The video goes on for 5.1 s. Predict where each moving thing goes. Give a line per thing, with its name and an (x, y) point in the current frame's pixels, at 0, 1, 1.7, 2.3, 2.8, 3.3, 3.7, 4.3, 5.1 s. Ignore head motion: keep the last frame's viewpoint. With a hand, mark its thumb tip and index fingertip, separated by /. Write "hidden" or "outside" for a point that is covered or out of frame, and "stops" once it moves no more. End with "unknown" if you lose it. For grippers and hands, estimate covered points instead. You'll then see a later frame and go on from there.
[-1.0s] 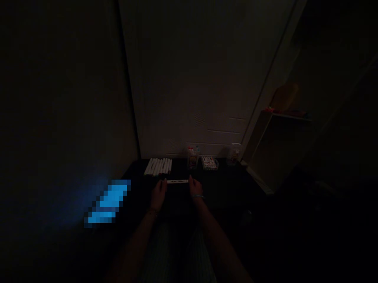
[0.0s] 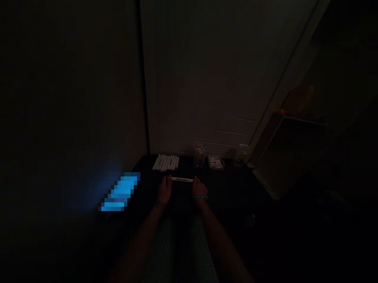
right hand: (195, 180)/(194, 182) (201, 177)/(197, 181) (202, 177)/(198, 181) (198, 178)/(197, 180) (199, 177)/(196, 183) (198, 177)/(196, 183) stops

